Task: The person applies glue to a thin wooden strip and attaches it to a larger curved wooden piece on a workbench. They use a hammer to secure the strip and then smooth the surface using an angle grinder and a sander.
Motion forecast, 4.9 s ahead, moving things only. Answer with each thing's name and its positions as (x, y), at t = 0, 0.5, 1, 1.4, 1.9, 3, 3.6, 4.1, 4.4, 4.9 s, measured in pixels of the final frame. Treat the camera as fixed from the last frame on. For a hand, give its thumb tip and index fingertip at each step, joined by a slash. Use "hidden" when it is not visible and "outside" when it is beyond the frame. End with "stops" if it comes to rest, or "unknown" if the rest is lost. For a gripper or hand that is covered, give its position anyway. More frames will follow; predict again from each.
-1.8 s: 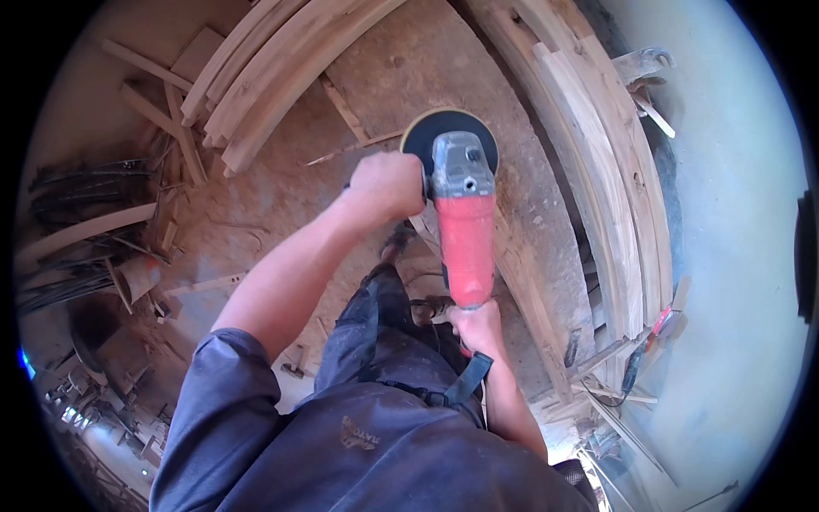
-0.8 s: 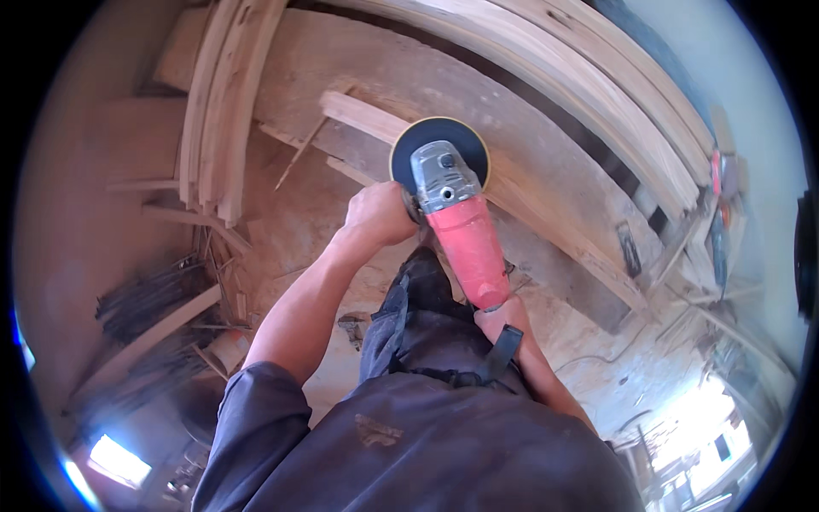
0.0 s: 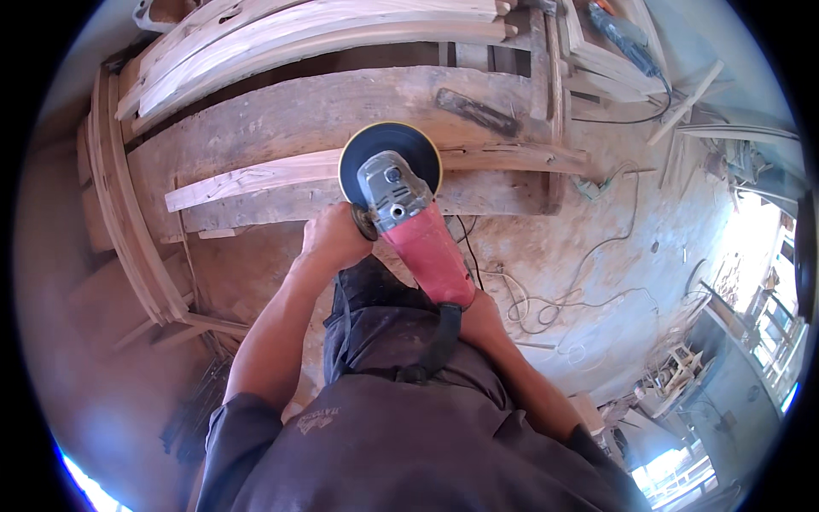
red angle grinder with sanding disc: (412, 233) (474, 233) (508, 233) (562, 248) (552, 224) (554, 233) (469, 218) (328, 195) (262, 199) (184, 227)
left hand: (365, 235)/(353, 228) (430, 232)/(411, 220) (470, 217)/(462, 206) (529, 218)/(521, 205) (517, 199)/(507, 188) (517, 218)/(505, 204) (410, 225)/(401, 210) (279, 227)/(277, 221) (227, 232)/(229, 226) (178, 254)/(178, 254)
right hand: (440, 305)/(450, 290) (477, 314)/(480, 305) (499, 315)/(502, 308) (519, 319)/(518, 322) (520, 304)/(520, 301) (523, 312)/(525, 316) (478, 305)/(481, 305) (389, 282)/(397, 287) (322, 268)/(328, 272) (240, 261)/(255, 257)

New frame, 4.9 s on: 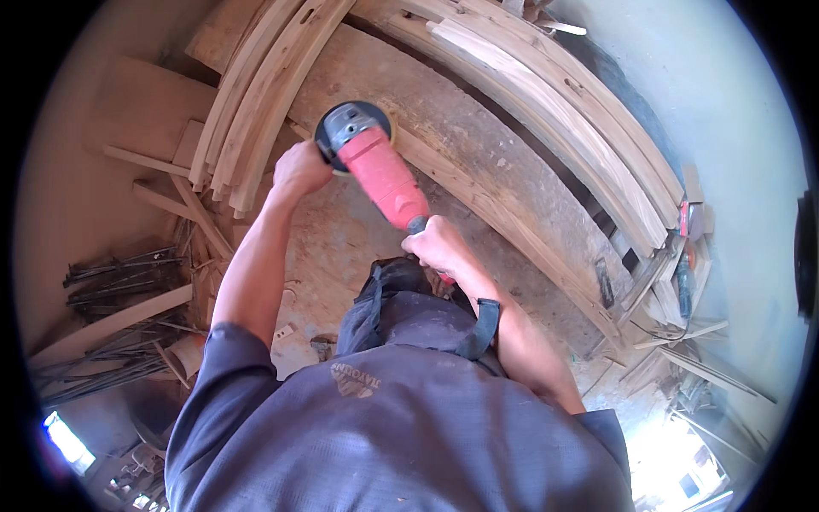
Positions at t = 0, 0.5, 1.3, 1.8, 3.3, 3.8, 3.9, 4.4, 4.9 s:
red angle grinder with sanding disc: (371, 160) (332, 289) (341, 332) (358, 323) (416, 162) (466, 214) (474, 233) (518, 299) (567, 349)
long curved wooden piece: (486, 205) (528, 246) (521, 247) (520, 228) (504, 237) stops
left hand: (327, 169)/(319, 166) (295, 324)/(295, 321) (327, 376)/(327, 379) (327, 363)/(325, 367) (364, 153)/(361, 152) (412, 191)/(410, 186) (431, 210)/(427, 202) (504, 283)/(499, 271) (569, 327)/(566, 318)
right hand: (413, 248)/(424, 256) (537, 271)/(558, 245) (562, 309)/(570, 283) (545, 267)/(556, 241) (428, 249)/(434, 253) (450, 297)/(453, 294) (461, 315)/(463, 311) (496, 363)/(497, 356) (522, 394)/(520, 392)

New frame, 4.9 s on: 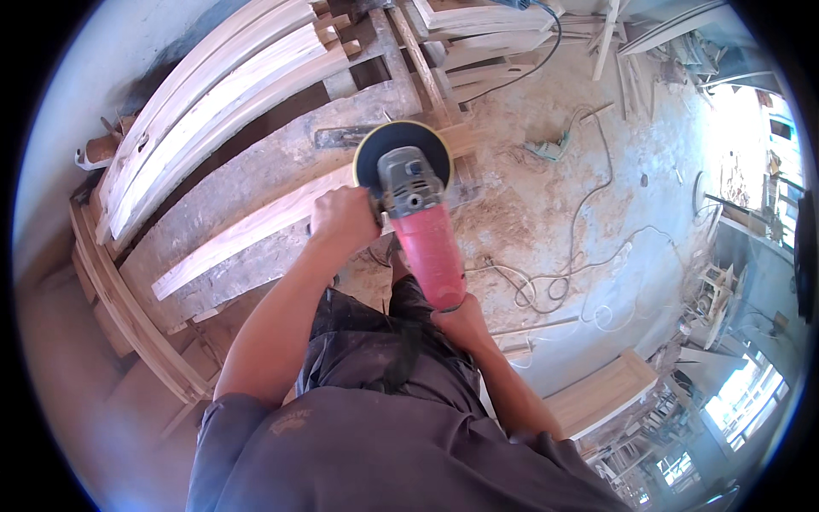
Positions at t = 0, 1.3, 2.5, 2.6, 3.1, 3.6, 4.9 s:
red angle grinder with sanding disc: (421, 224) (427, 219) (331, 240) (310, 246) (214, 289) (277, 273) (185, 284)
left hand: (372, 218)/(362, 215) (384, 210)/(375, 205) (276, 252)/(275, 250) (260, 260)/(259, 257) (198, 307)/(195, 304) (250, 295)/(243, 289) (181, 315)/(184, 312)
right hand: (438, 311)/(440, 307) (443, 305)/(447, 299) (369, 319)/(375, 315) (347, 321)/(354, 317) (268, 333)/(277, 318) (327, 326)/(332, 311) (235, 314)/(240, 316)

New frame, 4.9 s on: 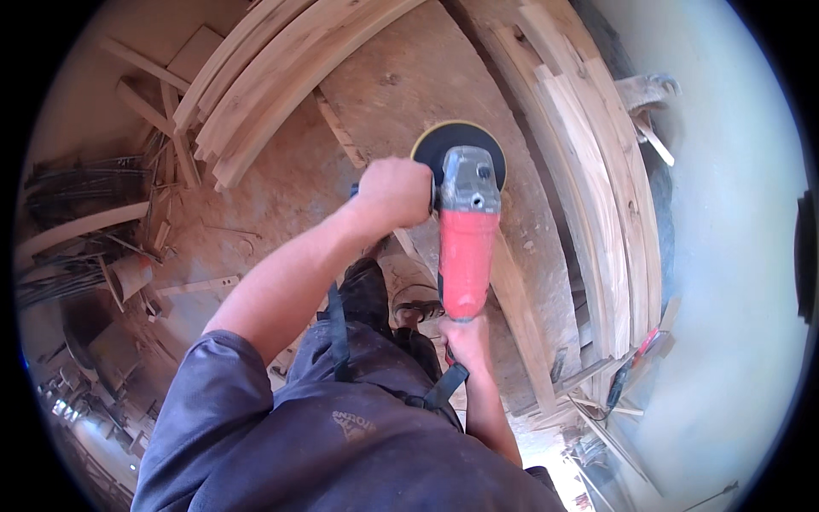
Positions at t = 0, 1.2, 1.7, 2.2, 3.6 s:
red angle grinder with sanding disc: (468, 230) (459, 266) (479, 341) (502, 401) (434, 281)
left hand: (413, 205)/(409, 197) (418, 236)/(414, 227) (465, 328)/(461, 313) (501, 394)/(501, 382) (394, 271)/(386, 259)
right hand: (445, 322)/(444, 329) (432, 345)/(437, 337) (448, 399)/(449, 389) (463, 439)/(463, 431) (417, 368)/(424, 356)

